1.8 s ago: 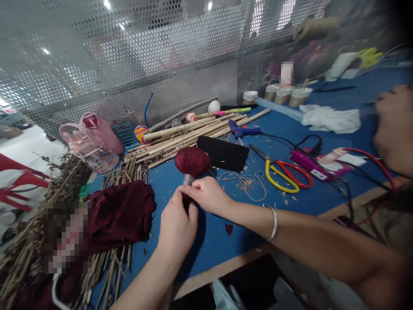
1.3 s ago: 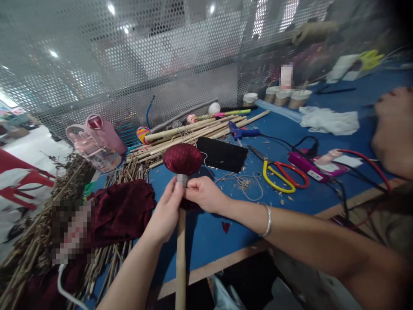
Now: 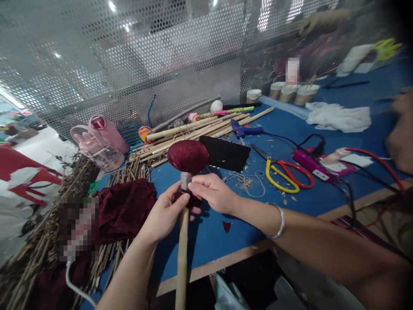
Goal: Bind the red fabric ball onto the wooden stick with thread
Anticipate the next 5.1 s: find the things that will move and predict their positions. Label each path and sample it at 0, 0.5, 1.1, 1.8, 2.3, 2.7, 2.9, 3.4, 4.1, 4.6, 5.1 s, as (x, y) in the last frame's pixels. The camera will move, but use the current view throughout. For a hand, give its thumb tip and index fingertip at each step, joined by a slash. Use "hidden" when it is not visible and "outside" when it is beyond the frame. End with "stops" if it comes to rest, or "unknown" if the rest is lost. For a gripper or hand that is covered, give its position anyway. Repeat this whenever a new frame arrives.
wooden stick with red fabric ball: (188, 158) (190, 157) (184, 161) (187, 159) (183, 163) (186, 193) (185, 192) (203, 171) (219, 183) (181, 159) hidden
thin grey thread: (247, 183) (246, 182) (245, 182) (246, 181) (241, 192) (226, 190) (223, 192) (213, 199) (193, 196) (203, 188) (197, 160)
left hand: (191, 193)/(191, 180) (196, 198)/(188, 188) (186, 186)/(193, 183) (192, 195)/(189, 192) (188, 196)/(187, 202) (188, 199)/(190, 204) (187, 198)/(191, 203) (194, 204)/(191, 215) (208, 213)/(203, 226) (180, 196)/(182, 200) unknown
right hand: (188, 184)/(200, 198) (184, 188)/(204, 191) (181, 197)/(199, 194) (189, 191)/(202, 199) (187, 188)/(193, 189) (176, 186)/(184, 189) (174, 187)/(182, 189) (178, 170)/(180, 169) (176, 189)/(177, 183) (196, 195)/(195, 199) (214, 218)/(219, 218)

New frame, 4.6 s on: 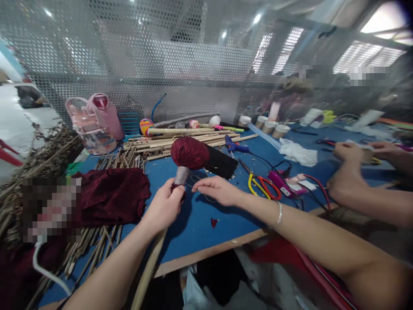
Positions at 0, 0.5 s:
thin grey thread: (201, 184) (206, 158)
right hand: (195, 190)/(191, 194) (213, 209)/(215, 210)

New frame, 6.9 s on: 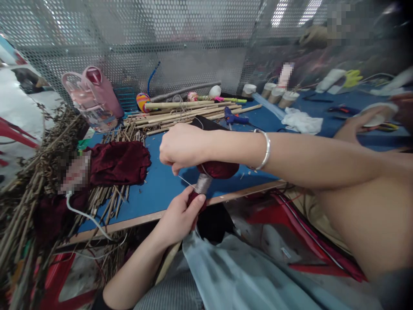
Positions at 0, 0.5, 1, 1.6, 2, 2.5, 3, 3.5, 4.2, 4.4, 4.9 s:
wooden stick with red fabric ball: (217, 168) (179, 156) (175, 134) (205, 147) (193, 186) (163, 137) (194, 142) (192, 148) (187, 157) (187, 160) (190, 156)
thin grey thread: (187, 182) (199, 116) (214, 186) (227, 193) (223, 192) (210, 181) (229, 163) (223, 165) (221, 168) stops
left hand: (205, 196)/(201, 203) (183, 183)/(182, 192) (164, 180)/(176, 188) (195, 191)/(193, 204) (196, 196)/(195, 200) (163, 178)/(165, 175) (187, 182)/(185, 186) (164, 165)/(156, 154) (191, 188)/(183, 174) (193, 193)/(189, 187) (187, 196)/(187, 204)
right hand: (169, 169)/(174, 161) (183, 166)/(201, 166) (173, 160)/(172, 169) (178, 186)/(177, 194) (175, 168)/(179, 173) (222, 215)/(232, 219) (185, 161)/(168, 166) (177, 169)/(180, 178) (174, 178)/(177, 190) (174, 181)/(176, 196) (171, 192)/(176, 192)

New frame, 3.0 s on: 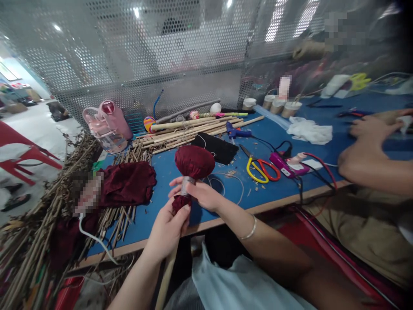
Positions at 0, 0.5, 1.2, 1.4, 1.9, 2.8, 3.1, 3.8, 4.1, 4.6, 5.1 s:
wooden stick with red fabric ball: (194, 164) (193, 168) (188, 177) (189, 180) (191, 176) (189, 167) (185, 168) (187, 171) (189, 173) (190, 174) (186, 171)
thin grey thread: (229, 183) (225, 184) (222, 188) (222, 189) (223, 189) (225, 187) (223, 187) (223, 188) (223, 188) (224, 188) (221, 185)
left hand: (189, 204)/(187, 207) (166, 188)/(159, 176) (194, 209)/(187, 193) (196, 215)/(193, 208) (190, 218)/(191, 226) unknown
right hand: (185, 184)/(171, 187) (179, 190)/(183, 198) (176, 200)/(180, 212) (176, 203)/(179, 218) (174, 215)/(179, 214) (175, 205)/(173, 202) (178, 210)/(177, 195) (176, 194)/(186, 201) (179, 194)/(178, 198) (180, 195)/(183, 203) (177, 193)/(177, 196)

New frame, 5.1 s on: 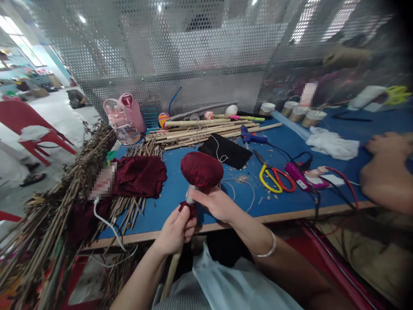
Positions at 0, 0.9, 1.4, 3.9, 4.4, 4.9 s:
wooden stick with red fabric ball: (201, 171) (208, 172) (211, 176) hidden hidden (170, 172)
thin grey thread: (237, 189) (233, 218) (229, 219) (240, 158) (231, 151) (221, 143)
left hand: (188, 205)/(187, 217) (197, 212)/(194, 228) (197, 219)/(193, 238) unknown
right hand: (192, 192)/(190, 195) (192, 207)/(196, 210) (186, 208)/(186, 206) (202, 61)/(201, 67) unknown

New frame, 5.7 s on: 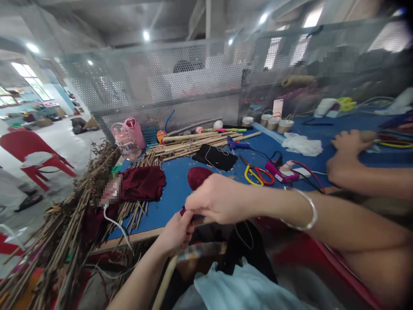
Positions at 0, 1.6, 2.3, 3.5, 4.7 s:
wooden stick with red fabric ball: (198, 179) (197, 172) (194, 171) (191, 168) (193, 194)
thin grey thread: (244, 234) (247, 227) (219, 215) (236, 210) (217, 197)
left hand: (193, 206)/(189, 222) (185, 203)/(188, 220) (191, 200)/(189, 217) (180, 196)/(180, 208) (192, 203)/(190, 217)
right hand: (197, 211)/(201, 217) (198, 196)/(195, 202) (187, 193)/(185, 201) (193, 189)/(191, 192) (177, 179)/(179, 185)

